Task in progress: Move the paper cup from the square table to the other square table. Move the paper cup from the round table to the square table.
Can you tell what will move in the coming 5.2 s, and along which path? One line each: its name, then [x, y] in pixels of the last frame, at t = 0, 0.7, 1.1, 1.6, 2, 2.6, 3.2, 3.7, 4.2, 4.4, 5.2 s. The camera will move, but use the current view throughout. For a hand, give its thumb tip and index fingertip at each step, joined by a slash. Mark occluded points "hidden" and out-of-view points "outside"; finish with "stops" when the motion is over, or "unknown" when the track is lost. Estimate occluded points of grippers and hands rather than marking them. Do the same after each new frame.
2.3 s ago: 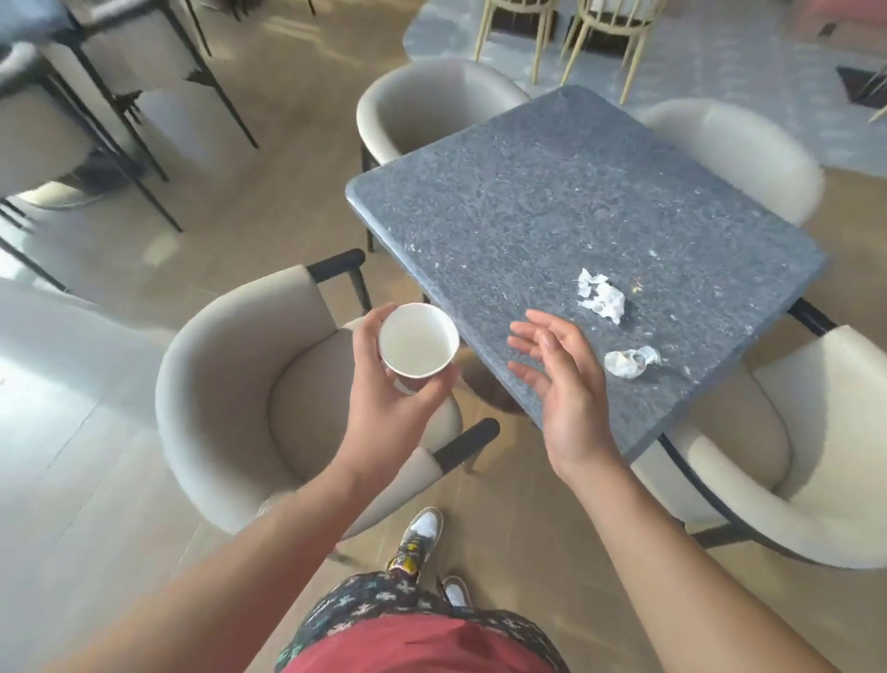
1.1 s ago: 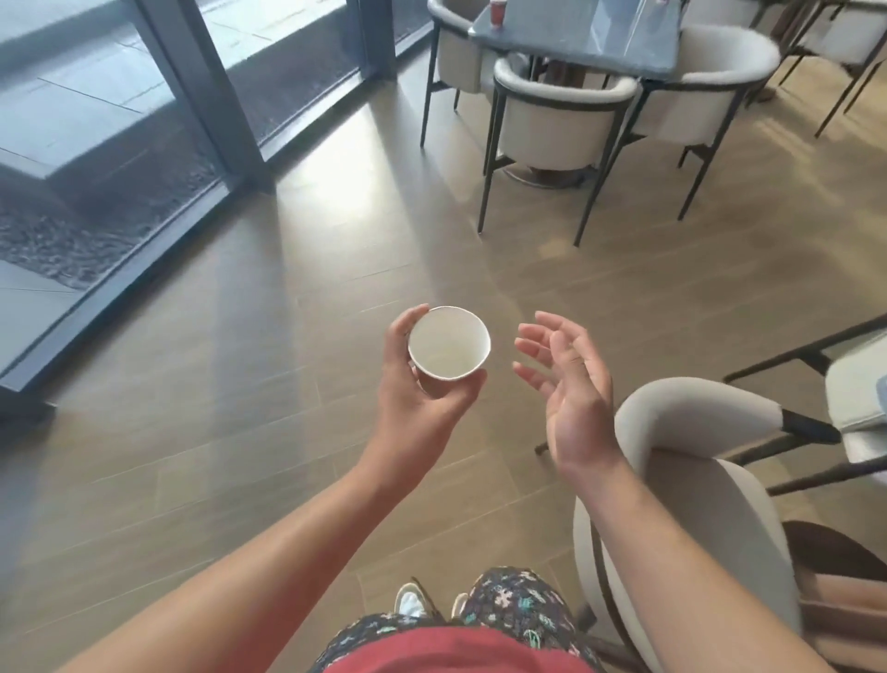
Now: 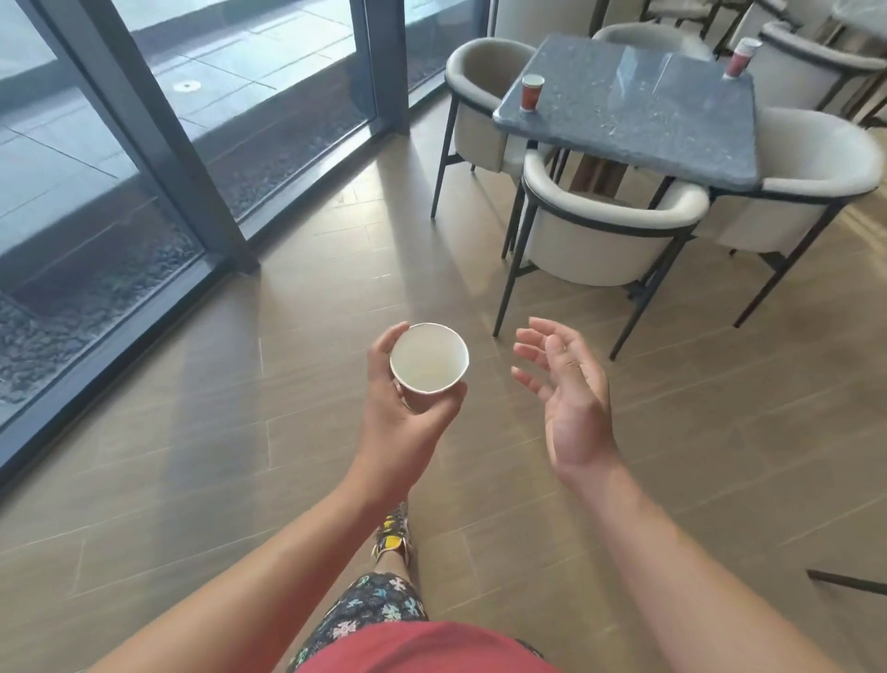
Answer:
red paper cup: [428, 362] [442, 147] [486, 79] [498, 46] [500, 42] [533, 47] [537, 73] [535, 85] stops
left hand: [462, 385]/[416, 331] [457, 166]/[437, 128] [502, 91]/[479, 64] [509, 54]/[492, 37] [506, 52]/[497, 33] [539, 53]/[528, 44] [543, 79]/[534, 67] [539, 89]/[532, 78] [517, 9]/[516, 9] [504, 2]/[505, 9] [384, 7]/[378, 8]
right hand: [549, 340]/[528, 326] [507, 122]/[500, 132] [543, 62]/[534, 66] [546, 30]/[539, 33] [546, 20]/[542, 24] [563, 35]/[560, 37] [570, 48]/[567, 53] [568, 53]/[565, 60] [578, 14]/[575, 17] [569, 4]/[565, 6] outside

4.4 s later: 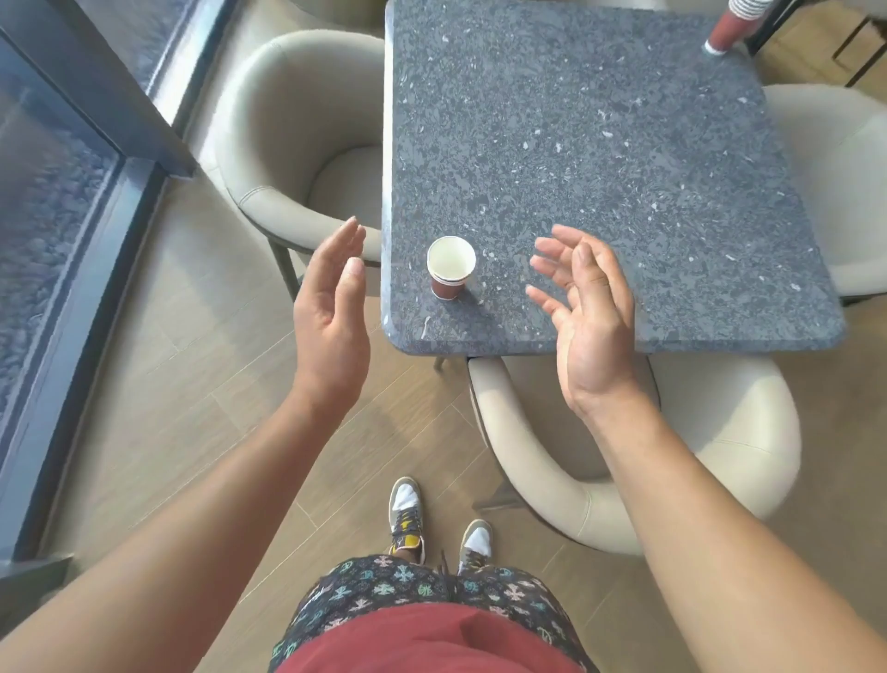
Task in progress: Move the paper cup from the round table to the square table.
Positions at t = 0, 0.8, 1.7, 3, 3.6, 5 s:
left hand: [356, 258]/[356, 229] outside unknown
right hand: [576, 251]/[553, 234] outside unknown

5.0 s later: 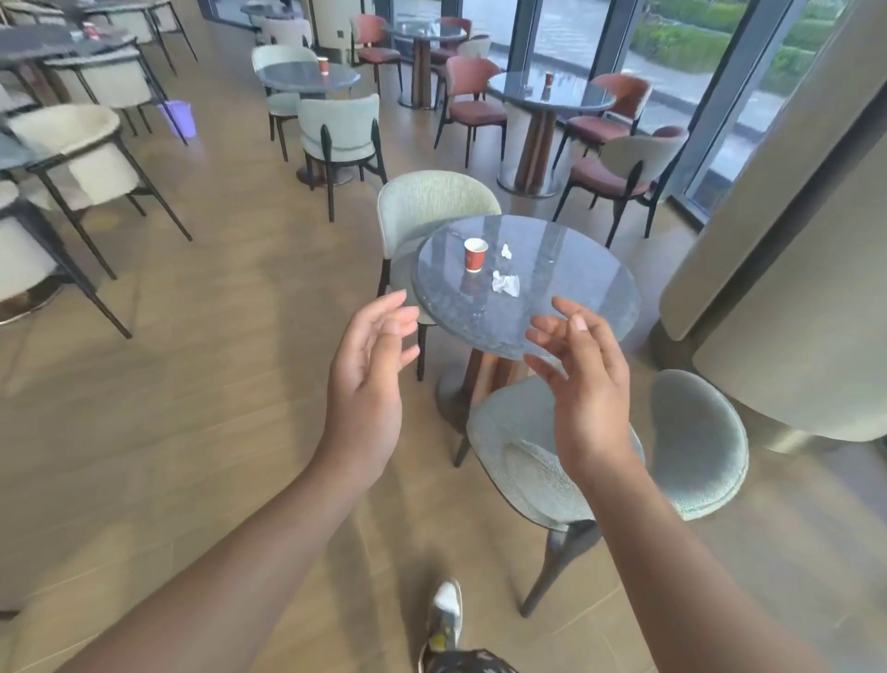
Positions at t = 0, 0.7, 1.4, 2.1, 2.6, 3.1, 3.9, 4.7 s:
red paper cup: [475, 254] [475, 254] [475, 254] [477, 252] [470, 221] [483, 203] [616, 454] outside
left hand: [387, 320]/[407, 294] [436, 174]/[439, 171] [437, 185]/[435, 179] [480, 259]/[474, 239] [472, 223]/[470, 206] [479, 201]/[491, 185] [593, 459]/[659, 438] unknown
right hand: [571, 320]/[549, 306] [510, 180]/[510, 178] [477, 174]/[482, 176] [506, 217]/[516, 228] [517, 199]/[527, 211] [526, 204]/[539, 217] [635, 566]/[670, 587] unknown

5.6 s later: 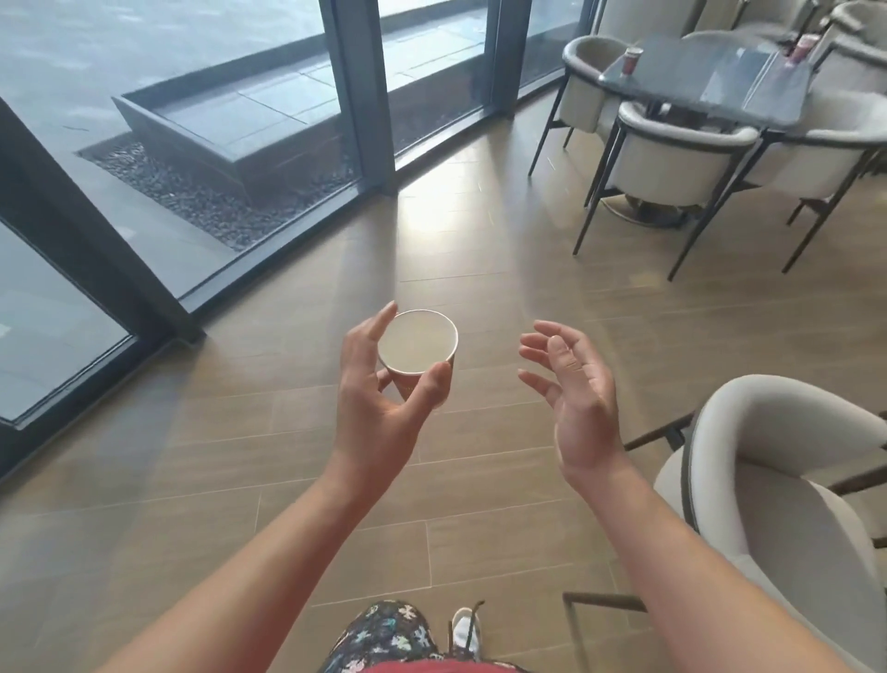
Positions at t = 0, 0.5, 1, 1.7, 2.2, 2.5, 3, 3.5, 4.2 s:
red paper cup: [417, 348] [448, 162] [483, 87] [544, 32] [550, 5] [567, 1] [600, 3] [624, 12] [640, 37]
left hand: [438, 364]/[393, 307] [460, 168]/[438, 135] [491, 90]/[478, 66] [551, 31]/[540, 18] [554, 3]/outside [570, 0]/outside [604, 0]/outside [626, 10]/[623, 5] [643, 32]/[640, 32]
right hand: [553, 342]/[534, 330] [538, 168]/[528, 169] [546, 99]/[540, 103] [591, 36]/[585, 41] [592, 9]/[588, 14] [604, 8]/[600, 12] [633, 4]/[629, 8] [652, 5]/[649, 10] [659, 11]/[657, 21]

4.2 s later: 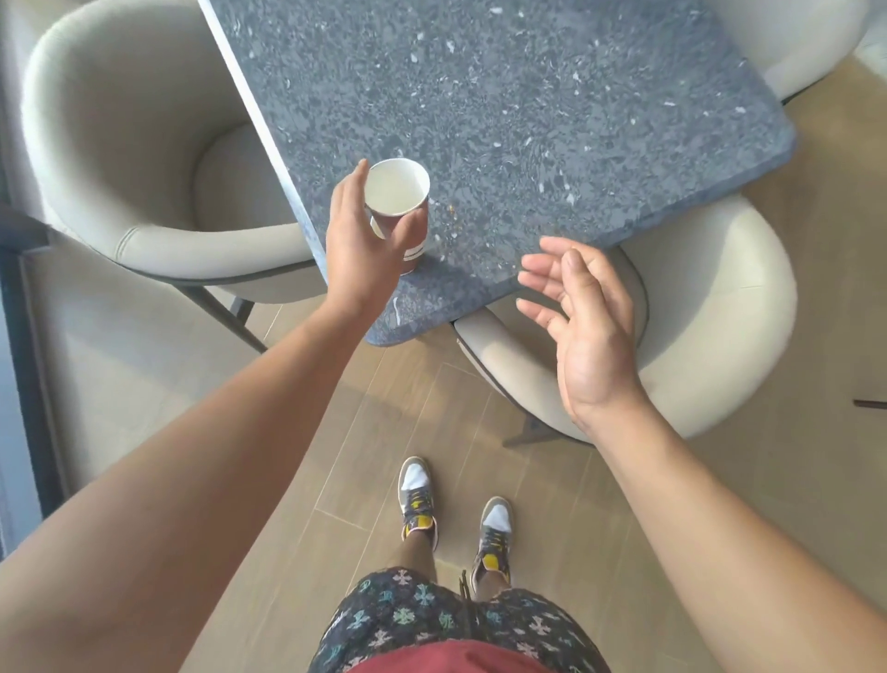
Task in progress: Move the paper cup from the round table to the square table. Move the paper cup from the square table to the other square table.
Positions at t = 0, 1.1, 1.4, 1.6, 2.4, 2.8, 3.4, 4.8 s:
red paper cup: [396, 196] [398, 229] [402, 238] [402, 238] hidden hidden hidden hidden
left hand: [420, 209]/[366, 168] [427, 243]/[365, 183] [364, 191]/[344, 149] [391, 209]/[387, 168] outside unknown
right hand: [567, 255]/[540, 244] [549, 259]/[530, 249] [581, 245]/[555, 230] [622, 265]/[592, 241] outside unknown

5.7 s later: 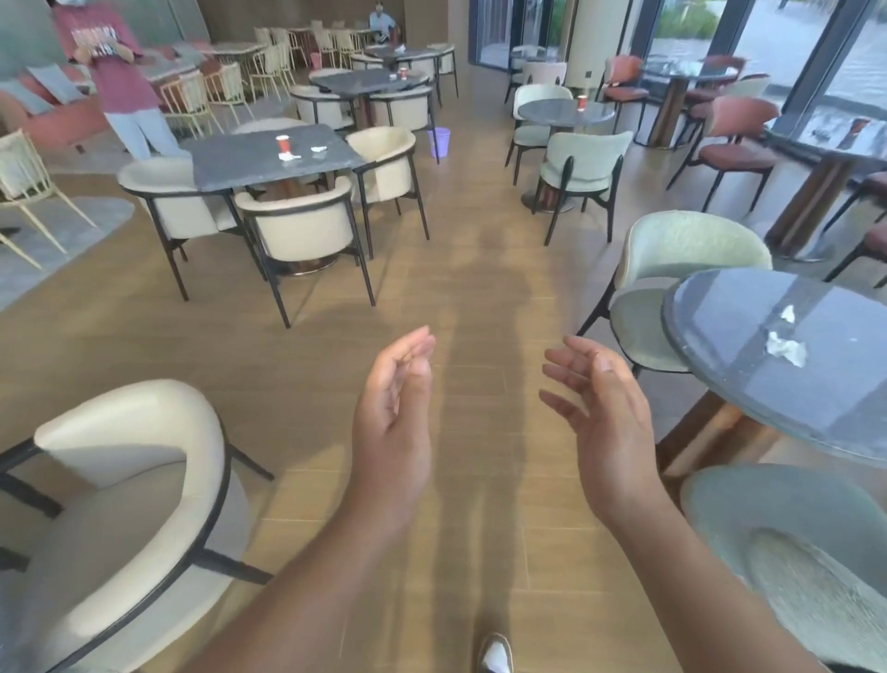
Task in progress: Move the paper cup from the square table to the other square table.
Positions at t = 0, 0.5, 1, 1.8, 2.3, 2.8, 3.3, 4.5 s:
left hand: [419, 353]/[428, 328] [417, 182]/[420, 177] [398, 126]/[403, 124] [407, 88]/[408, 92] [380, 79]/[381, 79] [359, 86]/[357, 87] [338, 83]/[333, 85] [294, 128]/[277, 133]
right hand: [596, 353]/[562, 338] [512, 187]/[496, 190] [460, 125]/[452, 129] [447, 90]/[441, 95] [410, 78]/[405, 81] [381, 77]/[376, 82] [350, 74]/[346, 81] [315, 88]/[312, 95]

